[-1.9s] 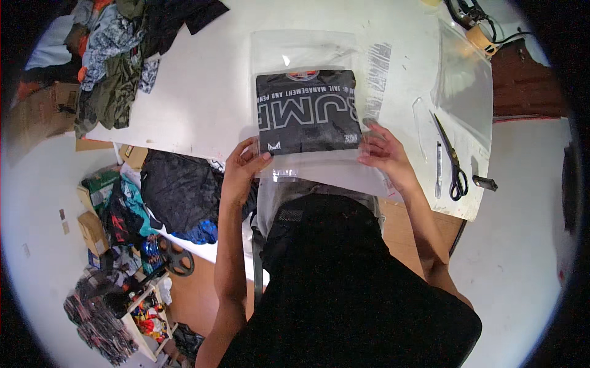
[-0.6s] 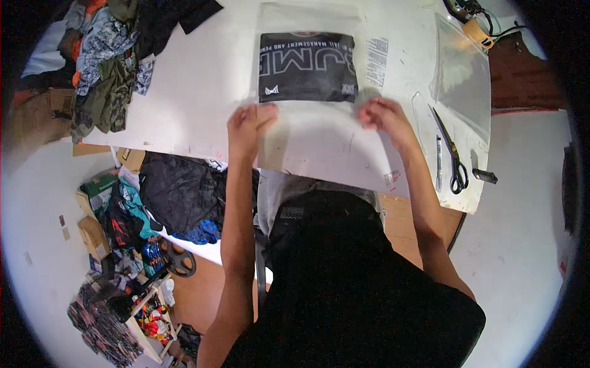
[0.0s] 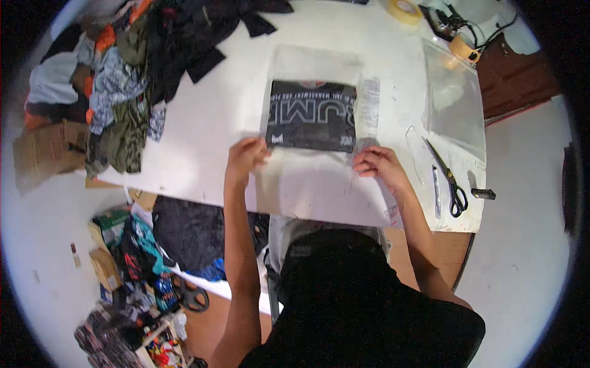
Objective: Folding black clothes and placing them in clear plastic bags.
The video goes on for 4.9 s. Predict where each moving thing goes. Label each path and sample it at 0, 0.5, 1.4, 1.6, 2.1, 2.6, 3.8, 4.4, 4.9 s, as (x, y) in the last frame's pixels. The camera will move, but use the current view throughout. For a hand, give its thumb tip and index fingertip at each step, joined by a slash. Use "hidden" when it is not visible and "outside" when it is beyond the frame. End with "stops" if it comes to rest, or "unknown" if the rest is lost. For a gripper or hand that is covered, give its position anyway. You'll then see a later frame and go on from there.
black printed shirt in clear plastic bag: (312, 116) (316, 106) (304, 86) (307, 93) (299, 75) (303, 90) (321, 157) stops
left hand: (265, 141)/(265, 142) (267, 132)/(269, 135) (260, 129)/(266, 125) (265, 143)/(271, 143) (263, 119)/(270, 118) (274, 135)/(271, 112) (265, 127)/(266, 130) (310, 144)/(304, 126) (264, 135)/(248, 128)
right hand: (364, 154)/(359, 156) (366, 136)/(362, 141) (358, 115)/(356, 120) (367, 123)/(365, 130) (350, 104)/(349, 110) (361, 105)/(355, 85) (352, 99)/(350, 98) (331, 143)/(328, 123) (354, 114)/(361, 101)

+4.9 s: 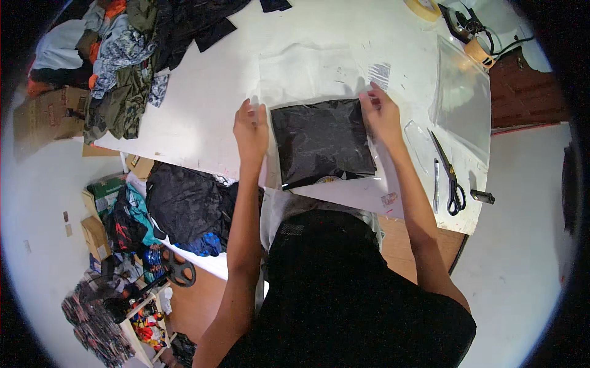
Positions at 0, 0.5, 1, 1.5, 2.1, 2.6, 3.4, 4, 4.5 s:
black printed shirt in clear plastic bag: (322, 140) (315, 136) (319, 139) (320, 137) (318, 134) (309, 132) (321, 140) (319, 138) (321, 135)
left hand: (265, 108)/(249, 100) (258, 72)/(259, 67) (265, 59)/(268, 54) (264, 62)/(268, 54) (253, 63)/(253, 57) (244, 63)/(244, 60) (318, 112)/(309, 95) (260, 104)/(255, 99) (262, 108)/(260, 107)
right hand: (358, 96)/(367, 84) (302, 59)/(303, 50) (270, 55)/(268, 50) (268, 51)/(266, 50) (449, 52)/(449, 54) (442, 171)/(444, 167) (323, 113)/(328, 93) (354, 88)/(353, 87) (356, 92)/(358, 91)

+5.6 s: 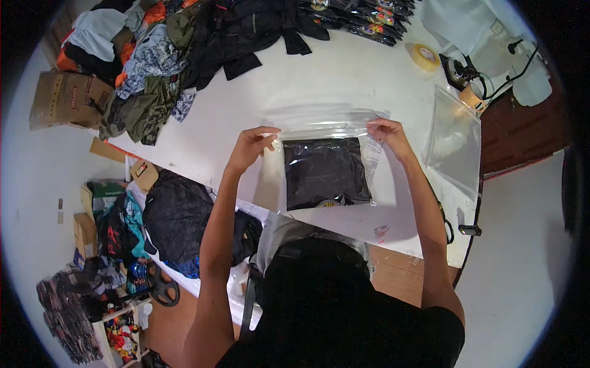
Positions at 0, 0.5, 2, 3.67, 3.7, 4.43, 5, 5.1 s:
left hand: (275, 137)/(280, 133) (273, 166)/(278, 157) (277, 200)/(276, 195) (324, 179)/(314, 157) (324, 178)/(313, 157) (287, 154)/(264, 142) (319, 162)/(311, 142) (321, 160)/(313, 141)
right hand: (369, 133)/(367, 125) (378, 159)/(376, 152) (384, 191)/(381, 185) (329, 175)/(330, 154) (328, 175)/(329, 153) (357, 147)/(360, 133) (323, 157)/(324, 138) (326, 155)/(330, 136)

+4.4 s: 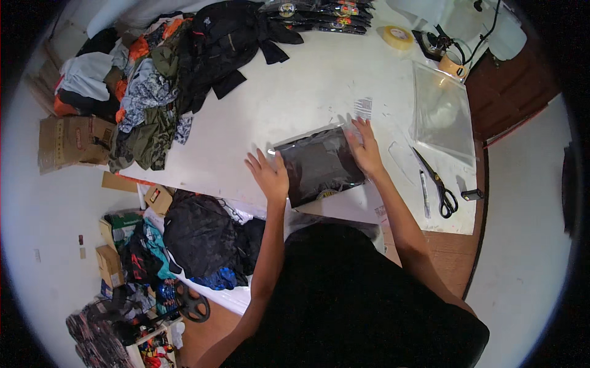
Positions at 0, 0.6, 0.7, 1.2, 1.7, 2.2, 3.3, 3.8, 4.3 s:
black printed shirt in clear plastic bag: (320, 166) (315, 163) (321, 161) (317, 160) (334, 153) (326, 153) stops
white marker pen with black end: (425, 193) (425, 193) (425, 193) (425, 193) (425, 193) (433, 208) (299, 154) (293, 154) (285, 158)
left hand: (283, 153)/(261, 146) (314, 156)/(303, 139) (316, 153)/(305, 137) (261, 175)/(255, 168) (327, 165)/(316, 137) (307, 163)/(298, 139) (307, 149)/(314, 158) (293, 144)/(301, 157) (291, 137)/(292, 158)
right hand: (346, 135)/(348, 121) (317, 150)/(315, 133) (320, 148)/(320, 130) (318, 193)/(307, 169) (358, 184)/(358, 181) (428, 210)/(430, 203) (326, 175)/(326, 174) (322, 172)/(315, 185) (319, 168)/(324, 191)

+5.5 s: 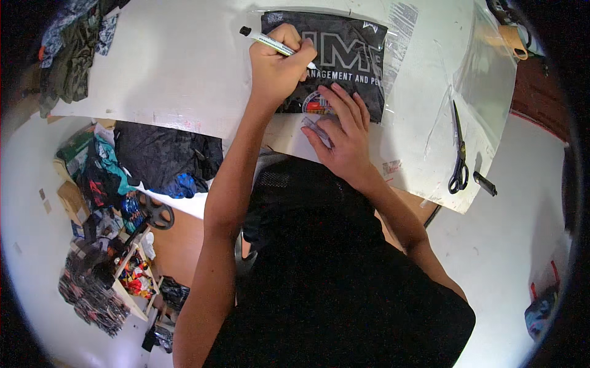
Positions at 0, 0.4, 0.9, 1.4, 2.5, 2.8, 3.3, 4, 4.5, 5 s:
white marker pen with black end: (278, 47) (285, 51) (283, 46) (286, 48) (293, 50) (293, 50) (293, 52) (306, 58) (257, 49) (249, 84)
left hand: (314, 43)/(294, 56) (313, 46)/(296, 61) (318, 47)/(293, 61) (317, 47)/(298, 61) (326, 49)/(306, 62) (324, 52)/(304, 65) (325, 49)/(307, 64) (334, 52)/(316, 65) (292, 35)/(275, 50) (278, 55)/(262, 80)

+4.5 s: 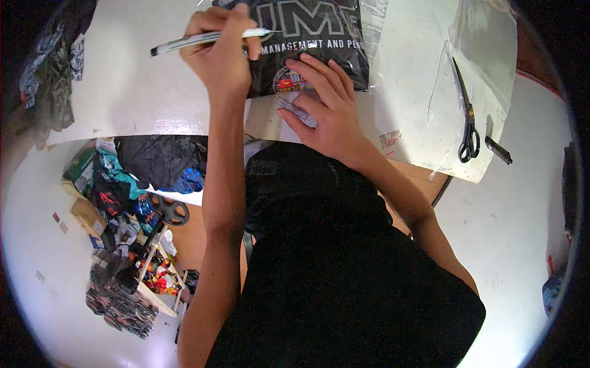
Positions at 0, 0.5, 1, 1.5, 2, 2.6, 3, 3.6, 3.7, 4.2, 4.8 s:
black printed shirt in clear plastic bag: (297, 40) (297, 40) (297, 40) (297, 40) (297, 40) (297, 40) (293, 33) outside hidden hidden hidden
white marker pen with black end: (210, 38) (206, 75) (268, 94) (317, 108) (387, 98) (444, 95) (450, 113) stops
left hand: (250, 13)/(234, 32) (232, 38)/(221, 69) (300, 76)/(277, 103) (323, 102)/(306, 103) (308, 112)/(301, 97) (327, 109)/(319, 98) (226, 64)/(209, 59) outside outside unknown
right hand: (286, 113)/(302, 106) (295, 116)/(311, 105) (296, 125)/(309, 103) (314, 143)/(328, 70) (246, 157)/(240, 104) (441, 92)/(449, 85) (354, 40)/(357, 43) outside outside outside outside

